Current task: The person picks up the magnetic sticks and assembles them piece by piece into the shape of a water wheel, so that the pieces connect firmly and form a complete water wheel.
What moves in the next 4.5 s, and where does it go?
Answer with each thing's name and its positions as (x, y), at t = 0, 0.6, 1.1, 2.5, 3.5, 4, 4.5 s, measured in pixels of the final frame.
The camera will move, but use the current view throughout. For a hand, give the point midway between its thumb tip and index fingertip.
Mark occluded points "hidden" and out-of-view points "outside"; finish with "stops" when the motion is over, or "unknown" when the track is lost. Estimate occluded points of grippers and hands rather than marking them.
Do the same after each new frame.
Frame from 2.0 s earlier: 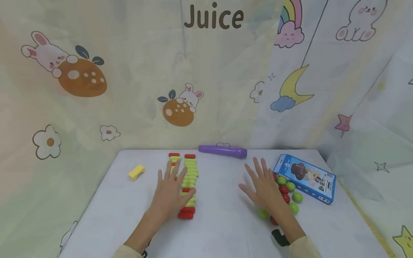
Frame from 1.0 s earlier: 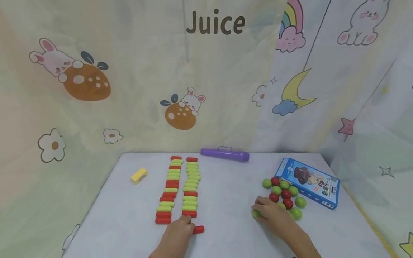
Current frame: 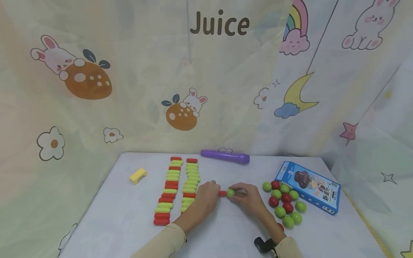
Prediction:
red magnetic stick: (223, 193) (220, 189) (221, 186) (226, 183) (228, 183) stops
red magnetic stick: (188, 216) (189, 216) (201, 229) (218, 191) (218, 187) stops
green magnetic stick: (185, 209) (185, 209) (185, 209) (190, 212) (213, 199) (217, 196) (216, 196)
left hand: (218, 197) (186, 218) (200, 229) (195, 204) (211, 200) (213, 196) (184, 210)

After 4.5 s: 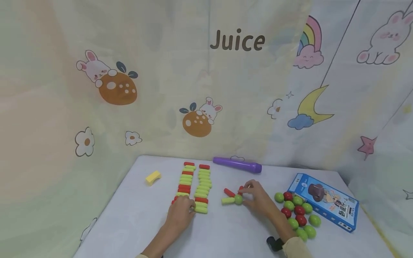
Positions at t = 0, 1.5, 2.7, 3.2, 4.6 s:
green magnetic ball: (238, 199) (232, 206) stops
red magnetic stick: (241, 191) (244, 207) (237, 218) (234, 216) (230, 219)
red magnetic stick: (229, 193) (237, 197) (240, 207) (242, 208) (240, 211)
green magnetic stick: (228, 201) (227, 197) (233, 199) (237, 199) (239, 201)
green magnetic stick: (201, 210) (221, 205) (222, 200) (225, 197) (229, 195)
green magnetic stick: (201, 205) (202, 205) (219, 209) (219, 204) (220, 201)
red magnetic stick: (201, 200) (201, 200) hidden (201, 201) (221, 210)
left hand: (196, 212) (203, 204) (214, 208) (198, 203) (220, 213)
right hand: (242, 199) (244, 198) (242, 209) (242, 211) (246, 212)

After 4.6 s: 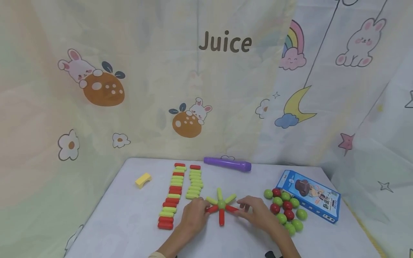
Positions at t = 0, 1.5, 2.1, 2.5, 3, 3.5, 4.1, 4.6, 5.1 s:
red magnetic stick: (221, 218) (223, 216) hidden hidden hidden hidden hidden hidden (214, 205)
red magnetic stick: (232, 209) (234, 210) (233, 212) (231, 214) (229, 215) (229, 215) (228, 215) (225, 218) (224, 214)
green magnetic stick: (230, 199) (231, 199) (233, 202) (234, 204) (234, 206) (234, 207) (234, 208) (234, 212) (234, 212)
green magnetic stick: (220, 194) (221, 194) (224, 193) (226, 195) (229, 196) (229, 196) (230, 197) (234, 200) (234, 200)
green magnetic stick: (212, 201) hidden hidden (215, 193) (217, 193) (218, 193) (219, 192) (226, 194) (226, 194)
red magnetic stick: (212, 209) hidden hidden hidden hidden hidden hidden (216, 192) (217, 195)
red magnetic ball: hidden (245, 214) (242, 219) (239, 224) (235, 227) (234, 227) (231, 228) (225, 228) (224, 228)
green magnetic ball: (290, 229) (290, 229) (287, 229) (272, 225) (247, 208) (245, 210) (245, 213) (244, 220) (243, 220)
green magnetic ball: (297, 225) (297, 225) (297, 225) (297, 225) (297, 225) (297, 225) (296, 224) (286, 225) (249, 201)
left hand: (212, 212) (225, 211) (228, 210) (227, 211) (226, 210) (226, 208) (225, 207) (228, 209) (226, 231)
right hand: (238, 210) (244, 215) (286, 233) (272, 227) (248, 210) (249, 211) (296, 224) (284, 226) (252, 203)

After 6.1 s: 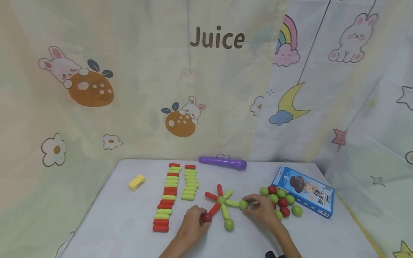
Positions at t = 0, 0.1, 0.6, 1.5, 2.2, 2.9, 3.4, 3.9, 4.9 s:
green magnetic ball: (221, 200) (222, 200) (222, 199) (223, 207) (222, 208) (222, 208) (222, 207) (222, 207) (225, 210)
red magnetic stick: (211, 196) (211, 196) (211, 195) (217, 197) (217, 198) (217, 198) (219, 196) (221, 196) (224, 199)
green magnetic stick: (225, 211) (225, 212) (225, 211) (218, 218) stops
green magnetic stick: (232, 204) (232, 203) (232, 203) (230, 217) (229, 218) (230, 218) (227, 219) (225, 220) (227, 223)
green magnetic stick: (228, 194) (228, 195) (228, 194) (234, 207) (233, 209) (233, 208) (233, 210) (233, 213) (235, 216)
red magnetic stick: (219, 190) (220, 190) (221, 189) (228, 199) (229, 200) (229, 199) (231, 201) (232, 203) (235, 206)
red magnetic ball: (206, 217) (207, 217) (206, 215) (201, 211) (199, 210) (199, 209) (200, 204) (201, 200) (204, 201)
green magnetic ball: (229, 224) (229, 225) (229, 223) (214, 230) (211, 229) (211, 228) (207, 225) stops
green magnetic ball: (243, 205) (243, 205) (243, 206) (240, 228) (238, 230) (238, 230) (234, 232) (229, 234) (230, 238)
green magnetic ball: (279, 215) (279, 215) (277, 215) (250, 207) (245, 209) (245, 208) (246, 213) (245, 217) (248, 222)
red magnetic ball: (271, 206) (271, 206) (271, 206) (271, 206) (271, 206) (271, 206) (269, 208) (254, 203) (245, 203)
left hand: (211, 219) (210, 219) (231, 226) (218, 234) (215, 234) (216, 234) (213, 229) stops
right hand: (245, 207) (247, 207) (277, 217) (253, 210) (243, 211) (238, 208) (271, 213) (256, 206) (248, 201)

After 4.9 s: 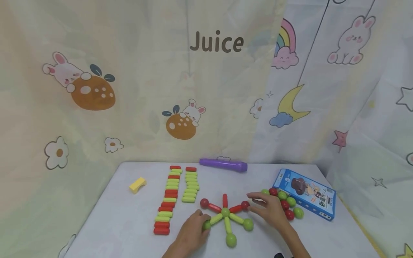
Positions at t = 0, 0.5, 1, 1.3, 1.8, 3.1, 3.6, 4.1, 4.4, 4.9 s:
red magnetic stick: (225, 201) (226, 202) (230, 203) (229, 203) (230, 203) (231, 204) stops
red magnetic ball: (205, 204) (206, 209) (209, 201) (209, 201) (209, 201) (208, 203) (209, 203) (212, 197) stops
green magnetic ball: (206, 225) (211, 230) (207, 220) (205, 221) (205, 220) (206, 223) (205, 223) (204, 214) (204, 209) (204, 209)
green magnetic ball: (231, 240) (239, 241) (228, 242) (229, 243) (221, 239) (223, 242) (222, 242) (217, 235) stops
green magnetic ball: (248, 224) (252, 223) (249, 232) (250, 232) (248, 232) (250, 233) (250, 233) (246, 235) (241, 237) (241, 237)
red magnetic ball: (245, 205) (246, 204) (250, 212) (250, 212) (250, 212) (251, 213) (250, 215) (250, 216) stops
red magnetic ball: (290, 215) (289, 215) (288, 214) (288, 215) (264, 206) (233, 193) (232, 195) (237, 196) (239, 198) (239, 198)
left hand: (213, 228) (217, 233) (214, 224) (232, 247) (225, 244) (227, 247) (226, 247) (221, 240) (219, 238) (188, 203)
right hand: (248, 203) (266, 201) (285, 216) (287, 218) (267, 206) (234, 194) (240, 207) (241, 220) stops

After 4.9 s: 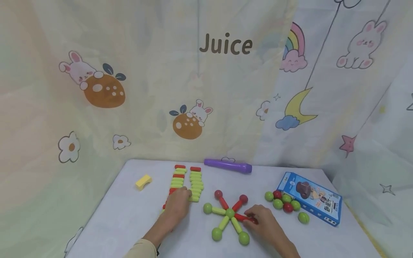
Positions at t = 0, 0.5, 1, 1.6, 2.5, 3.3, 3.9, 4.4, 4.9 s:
red magnetic stick: (237, 206) (235, 208) hidden hidden (241, 213) hidden hidden hidden hidden
red magnetic stick: (241, 217) hidden hidden hidden (242, 226) (244, 226) stops
red magnetic ball: (218, 194) (218, 195) (218, 195) (218, 195) (229, 195) stops
green magnetic ball: (244, 238) (244, 238) (244, 238) (244, 238) (239, 245) stops
red magnetic ball: (252, 220) hidden hidden hidden (255, 235) (255, 234) (256, 232) hidden hidden
green magnetic stick: (193, 199) (202, 198) (211, 198) (213, 201) (221, 200) stops
green magnetic stick: (195, 194) hidden hidden hidden (197, 198) (197, 200) (206, 216) (211, 216) (214, 221)
left hand: (192, 202) (200, 206) (211, 204) (212, 206) (204, 204) (196, 204) (207, 221) (214, 223) (219, 231)
right hand: (244, 220) (229, 211) (226, 215) (226, 216) (235, 219) (242, 219) (241, 217) (235, 224) (237, 226)

